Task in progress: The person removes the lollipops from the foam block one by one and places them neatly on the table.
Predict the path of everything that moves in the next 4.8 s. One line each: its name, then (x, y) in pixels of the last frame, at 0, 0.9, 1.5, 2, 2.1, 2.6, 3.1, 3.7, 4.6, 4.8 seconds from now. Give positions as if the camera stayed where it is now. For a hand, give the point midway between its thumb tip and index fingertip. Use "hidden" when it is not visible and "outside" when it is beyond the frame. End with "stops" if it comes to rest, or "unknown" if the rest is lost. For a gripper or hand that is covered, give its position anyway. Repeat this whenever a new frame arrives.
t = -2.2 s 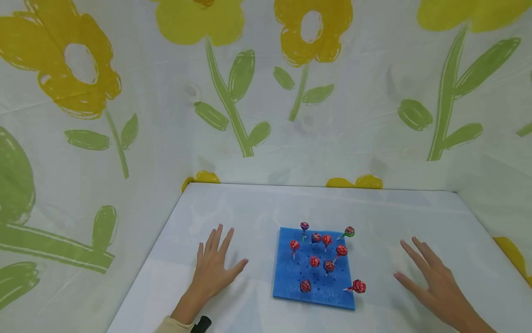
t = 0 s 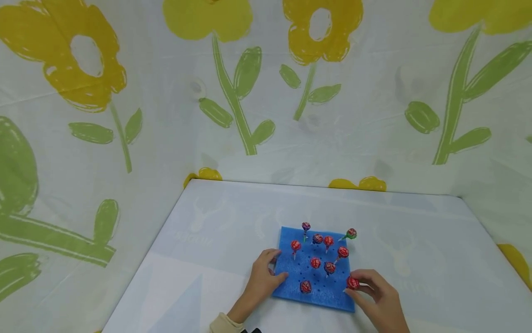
red lollipop: (352, 283) (378, 253) (380, 239) (379, 228) (379, 227) (374, 224) (368, 223) (364, 223) stops
right hand: (348, 283) (376, 254) (377, 240) (377, 228) (376, 226) (371, 222) (365, 221) stops

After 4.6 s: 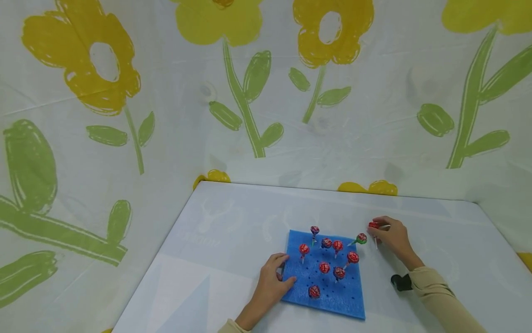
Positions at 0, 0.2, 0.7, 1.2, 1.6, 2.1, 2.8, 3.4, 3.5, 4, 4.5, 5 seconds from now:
green lollipop: (361, 239) (361, 239) (361, 239) (361, 239) (361, 239) (361, 239) (357, 237) (354, 235) (355, 234) (365, 228) (375, 225) (385, 223)
right hand: (371, 227) (372, 226) (378, 225) (378, 227) (376, 231) (369, 237) (355, 238) (352, 236) (353, 236) (364, 230) (374, 225) (383, 222)

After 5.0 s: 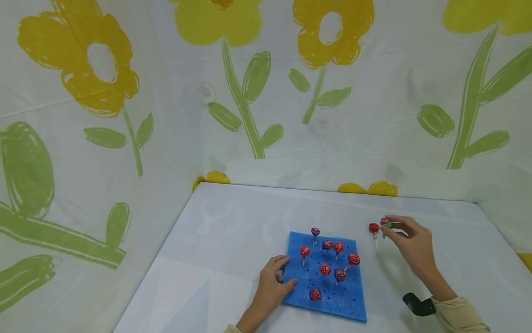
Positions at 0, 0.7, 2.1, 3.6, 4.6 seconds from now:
right hand: (384, 224) (391, 222) (390, 222) (390, 231) (391, 232)

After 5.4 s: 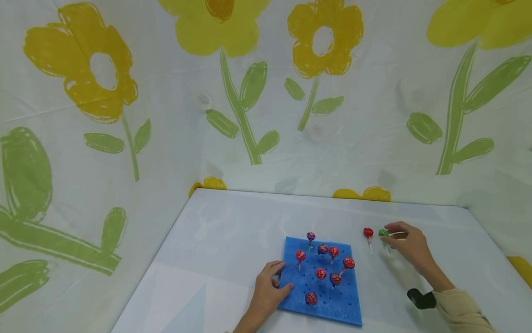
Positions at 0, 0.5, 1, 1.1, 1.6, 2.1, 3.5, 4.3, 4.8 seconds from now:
red lollipop: (348, 264) (348, 264) (348, 264) (348, 264) (348, 264) (348, 263) (350, 257) (369, 248) (383, 243)
right hand: (383, 233) (376, 238) (368, 242) (366, 243) (358, 251) (349, 259) (347, 257) (368, 249) (382, 243)

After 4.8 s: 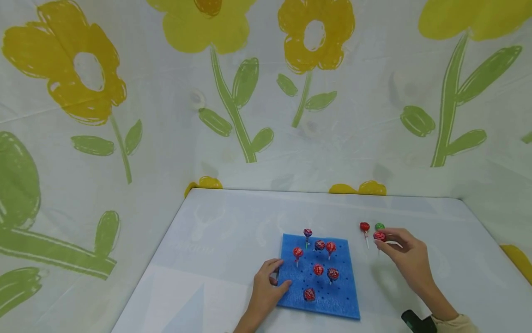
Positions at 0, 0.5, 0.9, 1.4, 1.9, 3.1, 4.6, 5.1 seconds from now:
red lollipop: (379, 237) (391, 229) (398, 226) (400, 221) (399, 220) (396, 226) stops
right hand: (378, 237) (391, 230) (398, 225) (400, 219) (397, 218) (395, 226) (398, 223) (385, 224)

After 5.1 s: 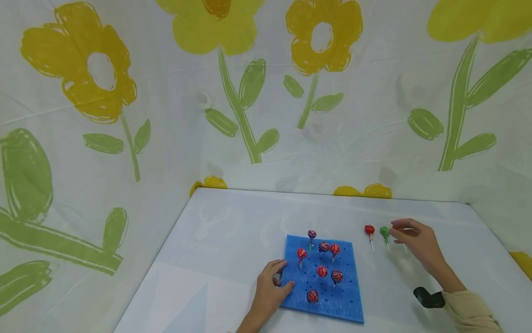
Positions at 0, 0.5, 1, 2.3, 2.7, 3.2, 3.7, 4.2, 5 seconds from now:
red lollipop: (335, 250) (335, 250) (335, 250) (335, 248) (341, 242) (359, 238) (374, 235) (387, 230) (407, 223)
right hand: (390, 227) (372, 233) (355, 243) (333, 248) (339, 243) (359, 239) (373, 235) (387, 230) (407, 224)

